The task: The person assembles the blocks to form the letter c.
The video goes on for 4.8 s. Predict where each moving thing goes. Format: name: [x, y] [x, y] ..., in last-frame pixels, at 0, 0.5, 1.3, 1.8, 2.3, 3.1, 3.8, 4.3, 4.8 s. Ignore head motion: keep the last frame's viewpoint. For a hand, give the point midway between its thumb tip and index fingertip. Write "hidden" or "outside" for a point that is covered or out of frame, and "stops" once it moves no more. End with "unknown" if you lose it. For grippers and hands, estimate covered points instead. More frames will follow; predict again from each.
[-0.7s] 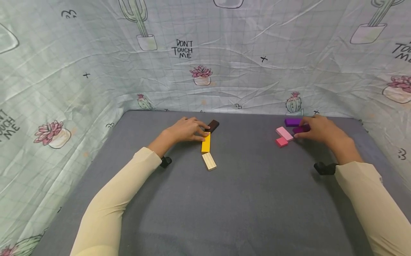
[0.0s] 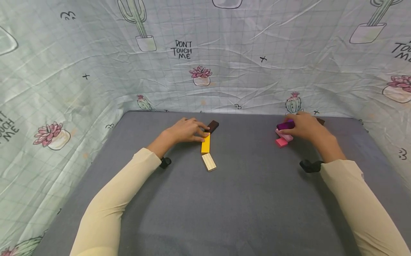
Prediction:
dark magenta block: [286, 125] [278, 125] [267, 127] [258, 126] [249, 127] [236, 123] [225, 121] stops
right hand: [282, 128] [274, 129] [262, 130] [255, 129] [246, 129] [233, 126] [224, 121] stops

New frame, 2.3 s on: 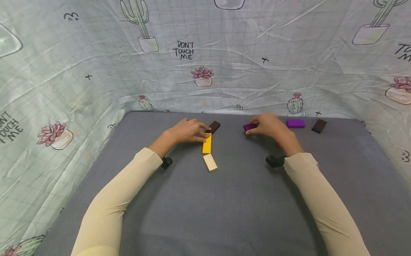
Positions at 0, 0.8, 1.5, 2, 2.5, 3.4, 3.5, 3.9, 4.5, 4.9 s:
dark magenta block: [250, 127] [238, 124] [227, 121] [228, 123] [225, 121] stops
right hand: [247, 130] [235, 126] [225, 121] [229, 123] [227, 122] stops

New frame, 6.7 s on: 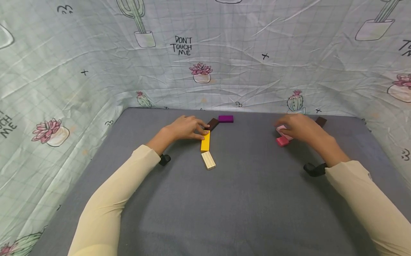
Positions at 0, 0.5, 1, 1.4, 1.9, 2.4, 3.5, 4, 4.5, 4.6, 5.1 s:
light pink block: [283, 132] [284, 133] [284, 133] [288, 134] [290, 135] [294, 139] [295, 142] [279, 151] [266, 156] [263, 157] [249, 164]
right hand: [277, 130] [286, 134] [288, 137] [289, 137] [291, 138] [292, 143] [292, 146] [277, 154] [263, 161] [261, 161] [245, 168]

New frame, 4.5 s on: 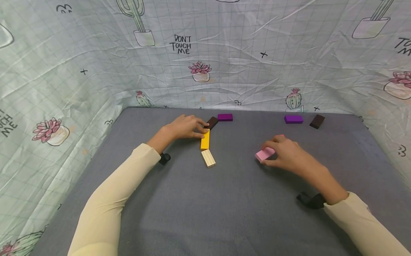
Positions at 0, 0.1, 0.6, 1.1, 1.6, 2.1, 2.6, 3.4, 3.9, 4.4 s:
light pink block: [265, 154] [263, 154] [249, 161] [233, 166] [226, 168] [229, 167] [226, 168] stops
right hand: [263, 158] [260, 159] [244, 165] [230, 169] [222, 172] [232, 167] [230, 170] [226, 174] stops

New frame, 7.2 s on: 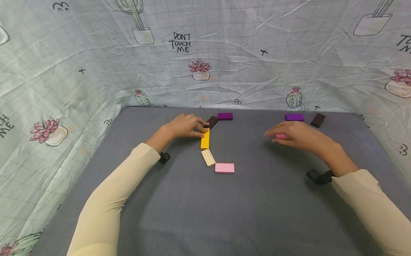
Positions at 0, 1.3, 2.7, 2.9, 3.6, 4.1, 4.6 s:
bright violet block: [295, 117] [294, 118] [290, 117] [291, 117] [290, 119] [288, 121] [279, 120]
right hand: [269, 140] [297, 116] [289, 118] [288, 119] [288, 121] [287, 123] [276, 122]

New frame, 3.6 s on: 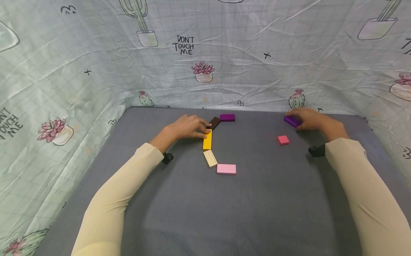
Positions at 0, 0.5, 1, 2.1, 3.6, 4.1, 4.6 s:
bright violet block: [292, 122] [291, 124] [281, 122] [253, 120] [243, 119] stops
right hand: [291, 123] [289, 125] [278, 125] [251, 121] [242, 121] stops

